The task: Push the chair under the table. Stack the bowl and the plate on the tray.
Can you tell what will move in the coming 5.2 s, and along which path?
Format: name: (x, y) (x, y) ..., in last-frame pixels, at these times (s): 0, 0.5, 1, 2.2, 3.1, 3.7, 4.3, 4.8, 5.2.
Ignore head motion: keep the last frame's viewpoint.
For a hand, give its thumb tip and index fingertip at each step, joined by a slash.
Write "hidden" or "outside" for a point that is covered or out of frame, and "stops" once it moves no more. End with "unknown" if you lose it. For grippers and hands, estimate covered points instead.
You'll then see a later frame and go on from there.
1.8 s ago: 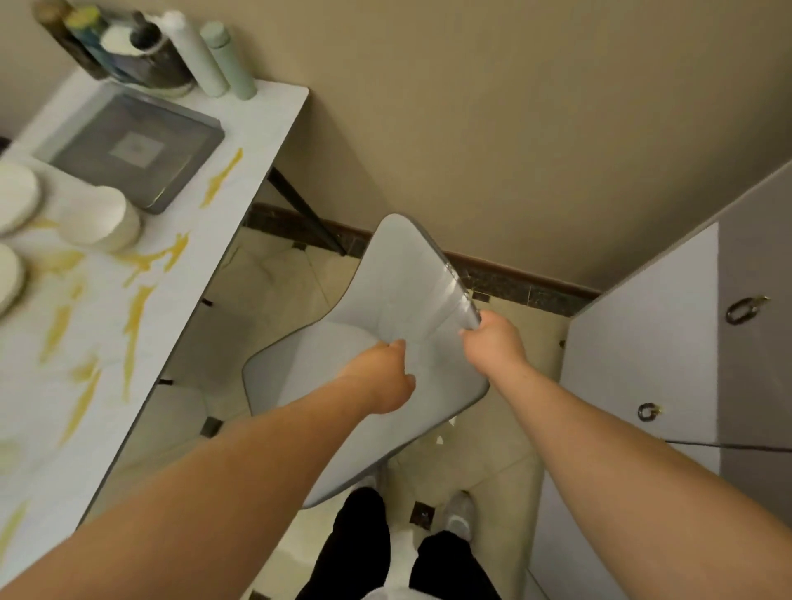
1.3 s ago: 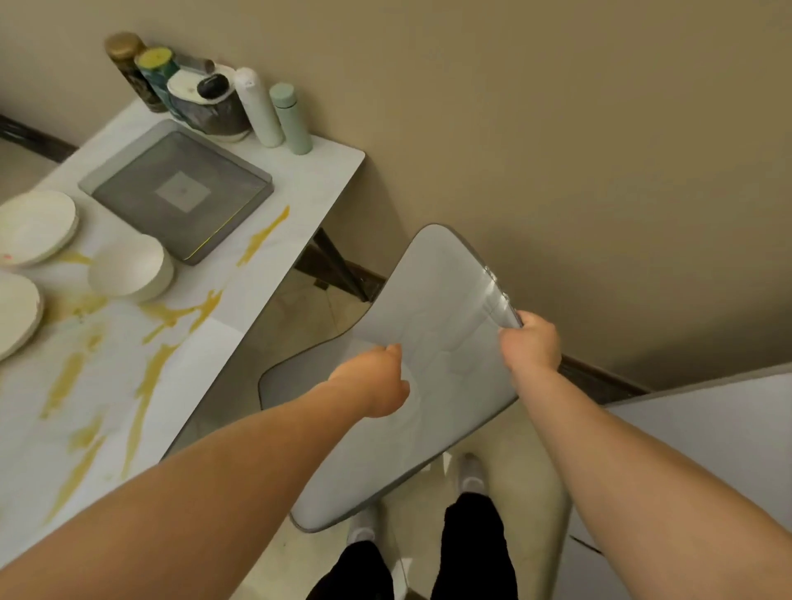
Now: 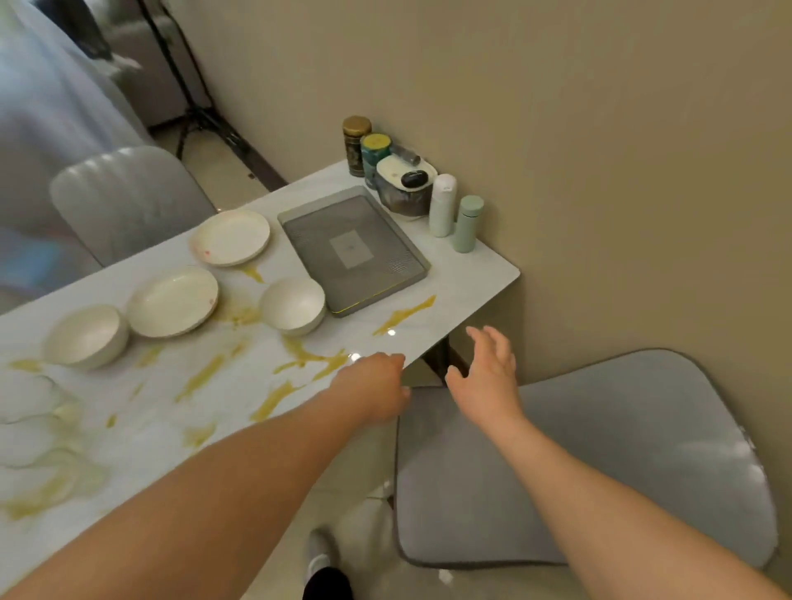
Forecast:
white bowl: (293, 306) (292, 304) (306, 313) (101, 335) (85, 332) (160, 297) (165, 299) (194, 232) (216, 228)
white bowl: (85, 336) (85, 336) (85, 336) (85, 336) (64, 327) (145, 292) (153, 294) (185, 229) (210, 225)
cream plate with pink rim: (172, 302) (172, 302) (172, 302) (172, 302) (172, 302) (172, 302) (175, 305) (204, 242) (226, 241)
left hand: (406, 388)/(395, 368) (202, 343)/(200, 327) (210, 327)/(209, 315) (20, 328)/(10, 345) (19, 346)/(26, 350) (113, 307)/(118, 311) (125, 303)/(134, 309) (159, 241)/(163, 240) (192, 230)/(189, 235)
right hand: (453, 368)/(472, 330) (271, 321)/(297, 288) (300, 305)/(318, 278) (97, 320)/(108, 309) (88, 298)/(102, 320) (168, 260)/(183, 285) (156, 276)/(188, 264) (208, 221)/(221, 205) (234, 221)/(248, 209)

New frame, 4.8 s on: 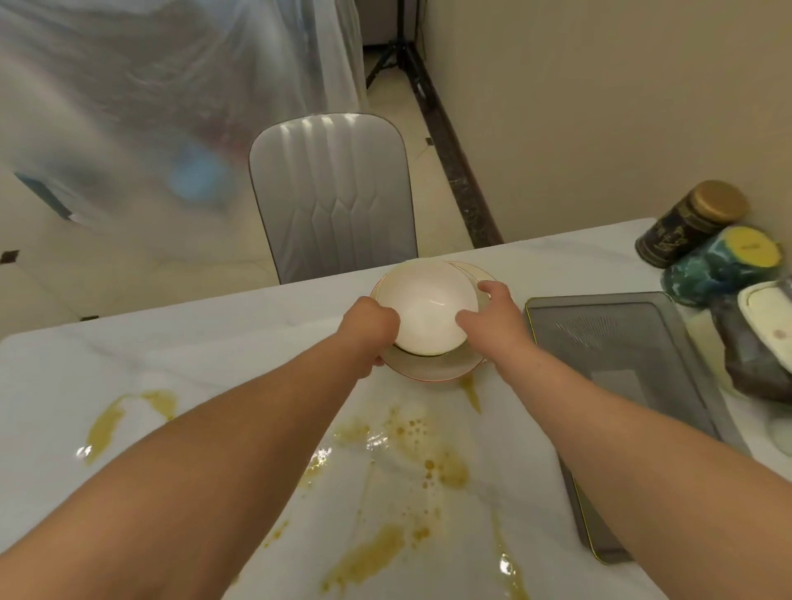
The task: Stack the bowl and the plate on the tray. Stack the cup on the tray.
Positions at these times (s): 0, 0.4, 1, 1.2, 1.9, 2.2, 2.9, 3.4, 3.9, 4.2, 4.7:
white bowl: (424, 307) (449, 295) (449, 322) (492, 331) (680, 443) (679, 448) (685, 478) stops
white bowl: (424, 313) (448, 301) (448, 328) (490, 337) (682, 450) (681, 454) (673, 482) stops
cream plate with pink rim: (432, 325) (453, 317) (458, 340) (497, 349) (677, 453) (676, 454) (665, 477) stops
cream plate with pink rim: (455, 307) (455, 307) (457, 345) (495, 354) (675, 458) (674, 460) (661, 481) stops
gray rectangular tray: (631, 408) (631, 408) (631, 408) (631, 408) (631, 408) (631, 408) (621, 429) (632, 440) stops
left hand: (386, 324)/(386, 314) (429, 311)/(409, 297) (420, 349)/(413, 315) (457, 357)/(446, 314) (645, 466)/(641, 417) (666, 418)/(627, 426) (620, 559)/(631, 567) (568, 484)/(562, 491) (141, 528)/(166, 525) outside outside/(73, 590)
right hand: (464, 315)/(481, 284) (482, 307)/(499, 283) (478, 337)/(497, 308) (523, 350)/(540, 318) (713, 470)/(726, 429) (735, 437)/(716, 435) (784, 529)/(764, 489) (726, 437)/(709, 403) (317, 502)/(315, 462) outside/(129, 573) outside

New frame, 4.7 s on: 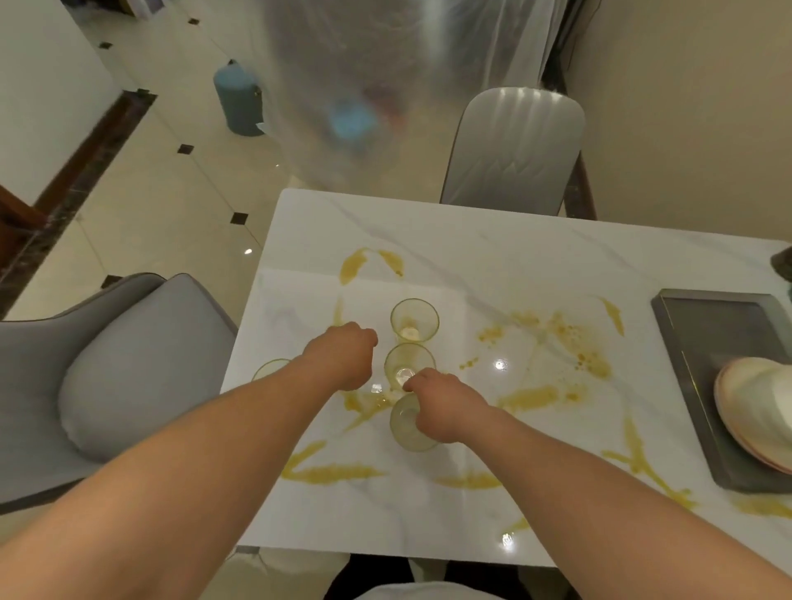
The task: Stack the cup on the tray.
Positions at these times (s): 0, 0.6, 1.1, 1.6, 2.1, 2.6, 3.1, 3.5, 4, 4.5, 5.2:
clear drinking glass: (415, 322) (415, 322) (415, 325) (423, 320) (556, 289) (715, 279) (720, 296) (728, 296) (720, 299) stops
clear drinking glass: (408, 366) (410, 365) (445, 362) (489, 356) (646, 329) outside (762, 310) (777, 307) (760, 307) stops
clear drinking glass: (415, 423) (414, 423) (448, 416) (479, 407) (618, 363) (765, 329) (741, 337) (751, 339) (737, 335) stops
clear drinking glass: (273, 374) (288, 392) (385, 368) (412, 364) (541, 333) (714, 322) (710, 331) (713, 336) (700, 333) stops
left hand: (353, 357)/(370, 338) (269, 369)/(284, 363) (382, 331)/(417, 314) (407, 332)/(408, 333) (559, 301)/(546, 298) (728, 292)/(721, 290) (721, 309)/(727, 305) (730, 316)/(739, 300) (782, 311)/(786, 305) (771, 414)/(758, 386) outside
right hand: (424, 410)/(408, 383) (421, 395)/(406, 382) (456, 386)/(447, 387) (490, 378)/(482, 373) (645, 350)/(640, 359) outside/(789, 322) (776, 331)/(763, 324) outside/(787, 313) outside outside outside

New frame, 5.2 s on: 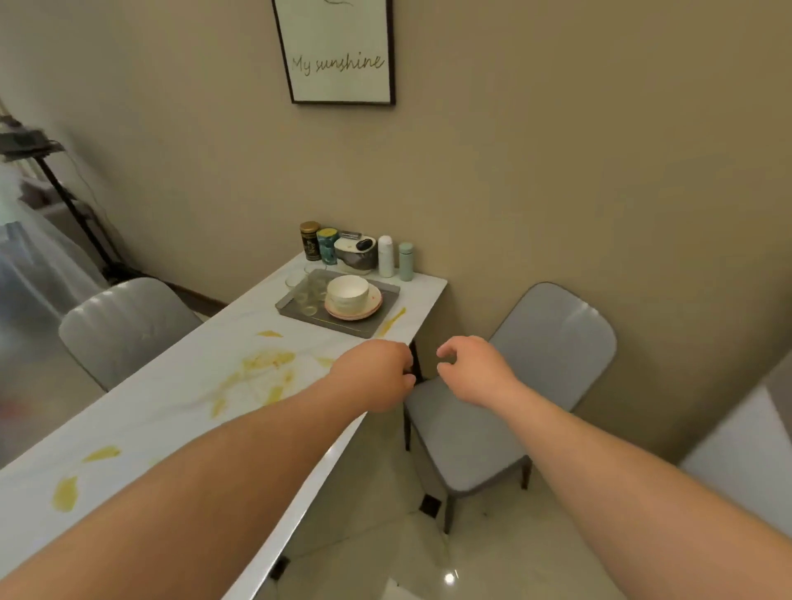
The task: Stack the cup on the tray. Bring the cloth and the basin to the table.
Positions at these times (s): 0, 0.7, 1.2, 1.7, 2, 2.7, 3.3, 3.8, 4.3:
left hand: (410, 372)/(407, 363) outside unknown
right hand: (444, 359)/(439, 349) outside unknown

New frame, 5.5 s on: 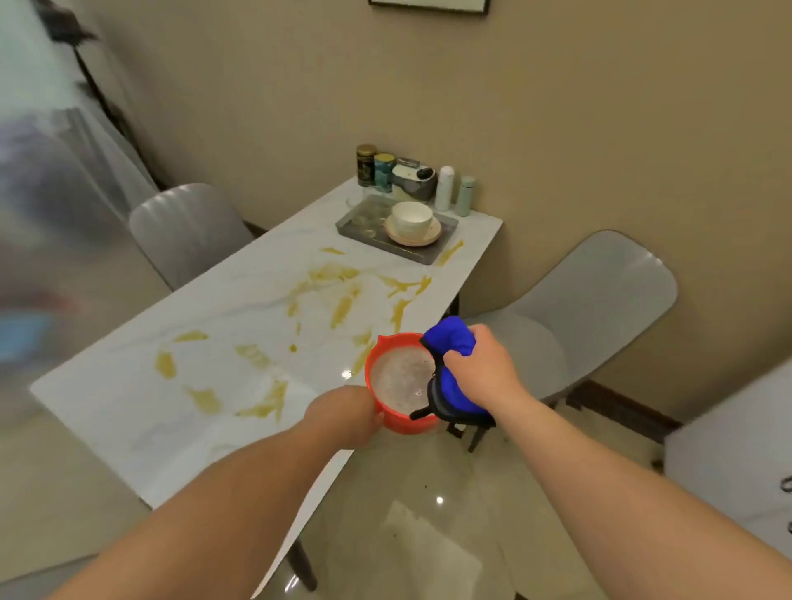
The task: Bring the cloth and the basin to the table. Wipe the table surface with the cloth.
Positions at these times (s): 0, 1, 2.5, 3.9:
blue and black cloth: (453, 369) (314, 286) (295, 306) (282, 246)
red plastic basin with handle: (406, 381) (271, 314) (232, 295) (232, 295)
left hand: (376, 409)/(369, 423) (264, 342)/(260, 353) (248, 291)/(243, 277) (285, 305)/(278, 309)
right hand: (454, 352)/(459, 334) (312, 277)/(313, 273) (314, 312)/(291, 304) (276, 265)/(267, 251)

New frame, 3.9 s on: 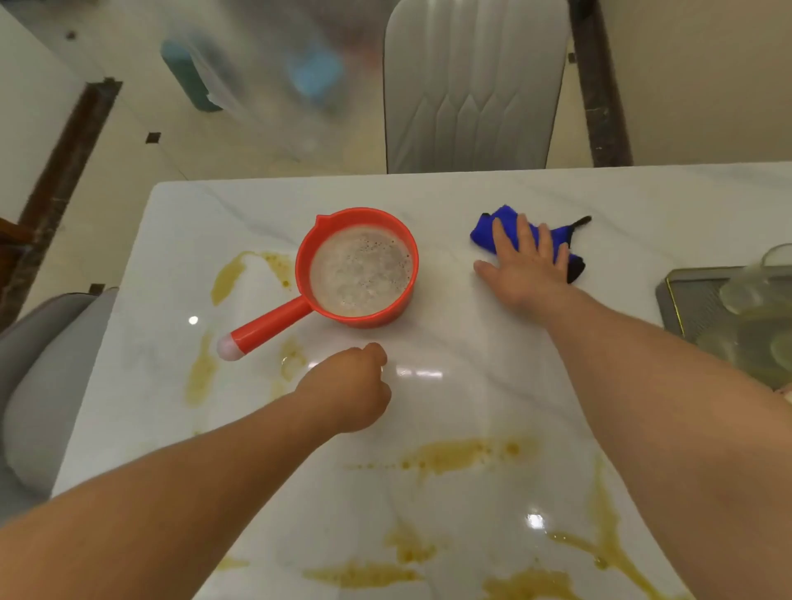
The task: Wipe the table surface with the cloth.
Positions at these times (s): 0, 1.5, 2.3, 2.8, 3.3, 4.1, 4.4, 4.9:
blue and black cloth: (522, 241) (619, 328) (580, 463) (532, 529) (408, 536) outside outside outside
left hand: (378, 376)/(379, 357) (475, 414)/(482, 402) (373, 506)/(372, 493) (289, 521)/(299, 506) (348, 548)/(358, 534) outside outside outside/(670, 559)
right hand: (479, 262)/(501, 221) (561, 335)/(591, 302) (498, 433)/(563, 418) (468, 502)/(529, 485) (340, 558)/(372, 499) outside/(656, 598) outside outside

